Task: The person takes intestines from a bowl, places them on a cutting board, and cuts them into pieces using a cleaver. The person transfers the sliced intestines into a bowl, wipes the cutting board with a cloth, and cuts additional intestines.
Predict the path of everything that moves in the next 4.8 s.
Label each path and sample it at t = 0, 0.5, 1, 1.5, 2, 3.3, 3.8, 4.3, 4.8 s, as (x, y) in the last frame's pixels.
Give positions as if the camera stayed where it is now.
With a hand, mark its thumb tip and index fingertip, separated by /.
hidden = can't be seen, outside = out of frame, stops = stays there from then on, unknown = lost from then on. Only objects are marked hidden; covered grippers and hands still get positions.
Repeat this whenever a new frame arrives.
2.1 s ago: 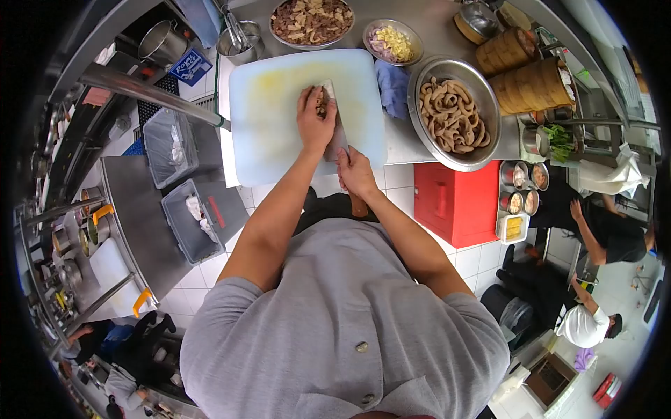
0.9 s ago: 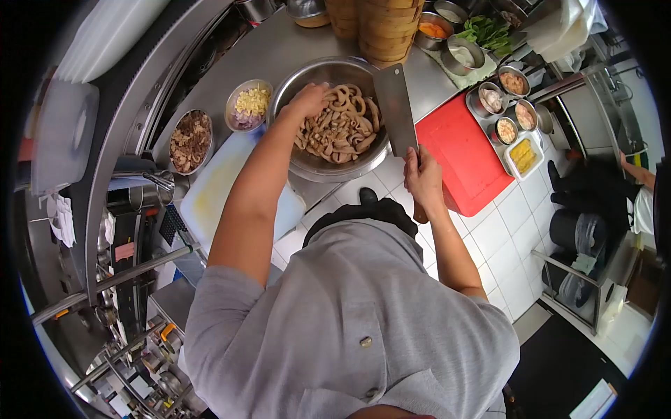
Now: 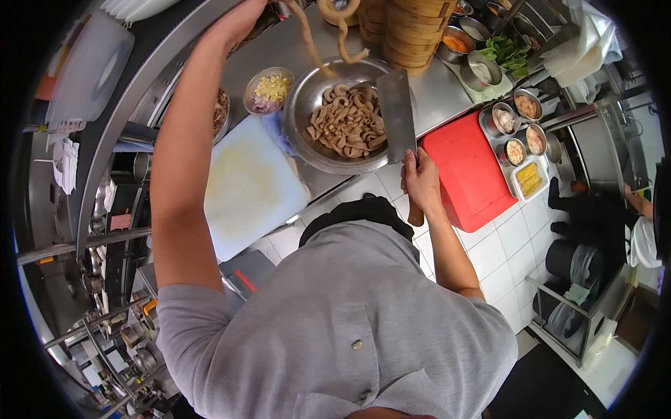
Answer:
cleaver with wooden handle: (398, 124) (389, 122) (375, 119) (385, 116) (401, 108) (286, 143) stops
long strand of intestine: (333, 21) (322, 89) (307, 58) (327, 94) (332, 92) (305, 122) (310, 111) (318, 99) (336, 93)
left hand: outside (321, 59)/(320, 57) (282, 19)/outside (310, 96)/(306, 82) (308, 105)/(308, 102) (307, 116)/(308, 110) (307, 97)/(306, 99) (292, 92)/(301, 85) (293, 68)/(290, 76)
right hand: (407, 150)/(406, 164) (401, 150)/(400, 163) (388, 151)/(388, 162) (396, 150)/(397, 161) (403, 146)/(409, 152) (313, 116)/(313, 106) (320, 109)/(319, 105) (353, 83)/(358, 91) (388, 86)/(393, 94)

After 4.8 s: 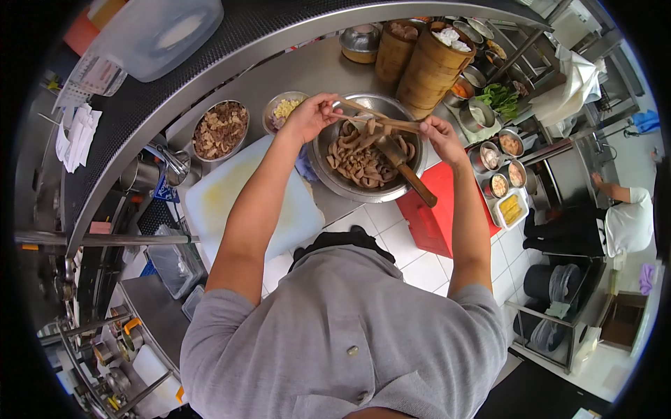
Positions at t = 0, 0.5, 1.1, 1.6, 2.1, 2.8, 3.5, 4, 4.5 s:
cleaver with wooden handle: (392, 154) (392, 154) (392, 154) (392, 154) (392, 154) (392, 154) (392, 154) (354, 158) (209, 257)
long strand of intestine: (374, 125) (386, 117) (372, 130) (366, 129) (386, 122) (309, 141) (271, 206) (262, 211) (247, 226)
left hand: (337, 95)/(334, 103) (352, 47)/(364, 47) (323, 104)/(319, 105) (318, 123)/(322, 126) (325, 121)/(321, 116) (288, 106)/(296, 108) (228, 228)/(225, 223) (228, 225)/(230, 219) (236, 250)/(230, 237)
right hand: (419, 125)/(422, 132) (421, 117)/(419, 123) (442, 102)/(434, 105) (456, 98)/(451, 100) (455, 70)/(447, 73) (329, 167)/(329, 162) (331, 190)/(321, 170) (398, 173)/(398, 157) (280, 270)/(282, 265)

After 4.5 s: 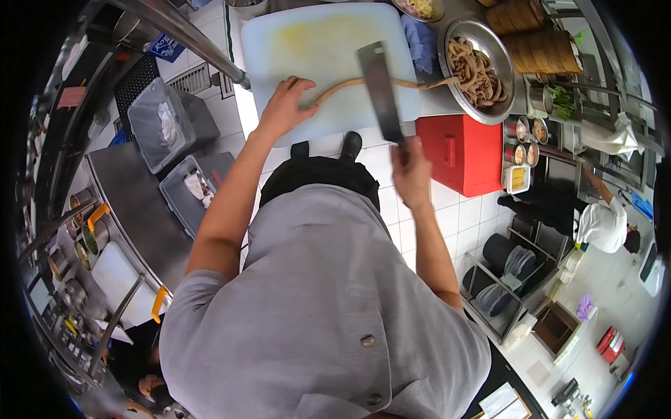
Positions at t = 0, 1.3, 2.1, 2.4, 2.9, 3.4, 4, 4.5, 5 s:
cleaver with wooden handle: (381, 96) (328, 122) (338, 127) (330, 121) (345, 110) (337, 111) (351, 96) (338, 107) (357, 89)
long strand of intestine: (359, 82) (370, 83) (377, 83) (380, 82) (380, 82) (380, 82) (386, 82) (381, 81) (391, 80)
left hand: (316, 107)/(312, 88) (312, 113)/(304, 105) (318, 106)/(315, 99) (307, 102)/(306, 96) (306, 109)/(304, 101) (318, 105)/(312, 93) (308, 97)/(308, 91) (320, 101)/(315, 87) (316, 96)/(313, 84)
right hand: (394, 146)/(401, 141) (365, 162)/(373, 165) (374, 156)/(382, 159) (368, 151)/(374, 153) (379, 149)/(387, 156) (374, 139)/(383, 143) (377, 140)/(385, 147) (369, 145)/(377, 149) (377, 134)/(383, 139)

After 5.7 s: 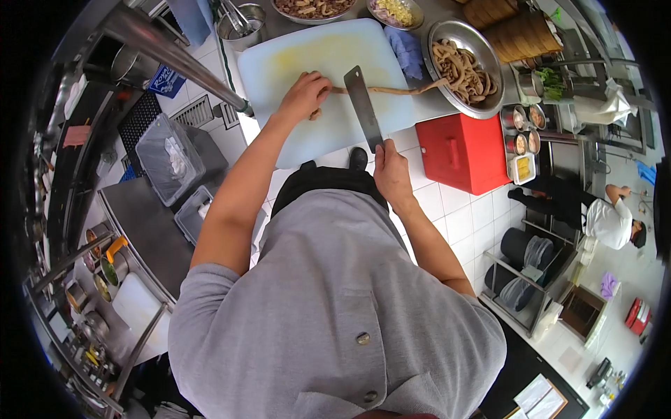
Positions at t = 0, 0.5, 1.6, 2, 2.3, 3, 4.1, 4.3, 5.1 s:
cleaver with wooden handle: (364, 110) (359, 98) (370, 96) (365, 95) (362, 97) (342, 106) (344, 103) (342, 106) (381, 95)
long strand of intestine: (386, 90) (389, 90) (344, 88) (330, 95) (326, 97) (316, 100) (323, 99) (321, 101) (419, 89)
left hand: (323, 93)/(328, 89) (306, 117)/(302, 110) (314, 106)/(316, 99) (310, 104)/(312, 99) (309, 105)/(311, 99) (306, 106)/(306, 102) (314, 103)/(313, 100) (312, 107)/(311, 104) (318, 126)/(308, 100)
right hand: (378, 148)/(383, 152) (369, 146)/(376, 149) (383, 139)/(390, 141) (378, 135)/(385, 138) (375, 135)/(383, 140) (364, 142)/(371, 146) (366, 140)/(376, 143) (364, 144)/(373, 147) (396, 128)/(401, 134)

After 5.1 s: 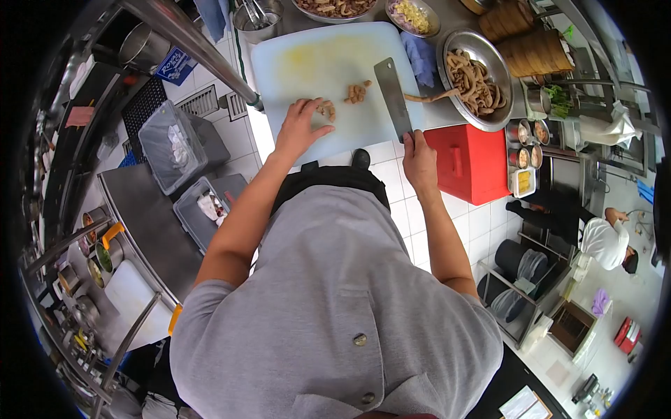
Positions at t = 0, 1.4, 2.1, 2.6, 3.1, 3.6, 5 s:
cleaver with wooden handle: (394, 101) (515, 155) (439, 111) (394, 92) (389, 107) (393, 106) (368, 105)
long strand of intestine: (432, 97) (465, 75) (389, 71) (364, 82) (331, 90) (302, 105) (329, 101)
left hand: (329, 126)/(320, 100) (466, 96)/(457, 88) (354, 82)/(343, 82) (309, 107)/(303, 102) (315, 102)/(312, 90) (361, 95)/(353, 94) (321, 112)/(324, 104)
right hand: (406, 135)/(410, 141) (506, 174)/(499, 177) (437, 137)/(431, 145) (406, 128)/(412, 131) (401, 140)/(405, 143) (401, 142)/(405, 145) (385, 141)/(391, 143)

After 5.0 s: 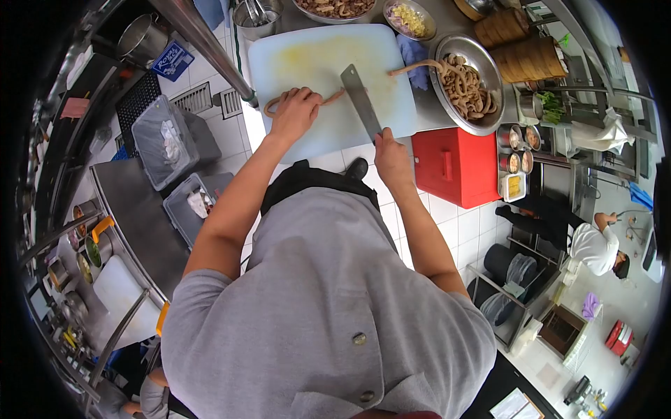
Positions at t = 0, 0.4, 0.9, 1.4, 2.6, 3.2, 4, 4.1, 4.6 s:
cleaver with wooden handle: (362, 105) (356, 99) (351, 105) (354, 104) (340, 107) (348, 103) (343, 104) (339, 105) (326, 109)
long strand of intestine: (323, 101) (321, 102) (316, 101) (311, 101) (299, 102) (308, 102) (298, 107) stops
left hand: (315, 110)/(318, 103) (312, 107)/(316, 99) (306, 104)/(309, 94) (301, 107)/(304, 95) (287, 114)/(288, 101) (296, 115)/(296, 104) (291, 115)/(291, 107) (291, 114)/(291, 106) (289, 112)/(287, 102)
right hand: (377, 140)/(383, 143) (372, 139)/(378, 141) (371, 140)/(378, 143) (370, 140)/(376, 144) (356, 145)/(363, 148) (367, 141)/(373, 146) (357, 143)/(365, 148) (355, 144)/(362, 147) (347, 143)/(354, 145)

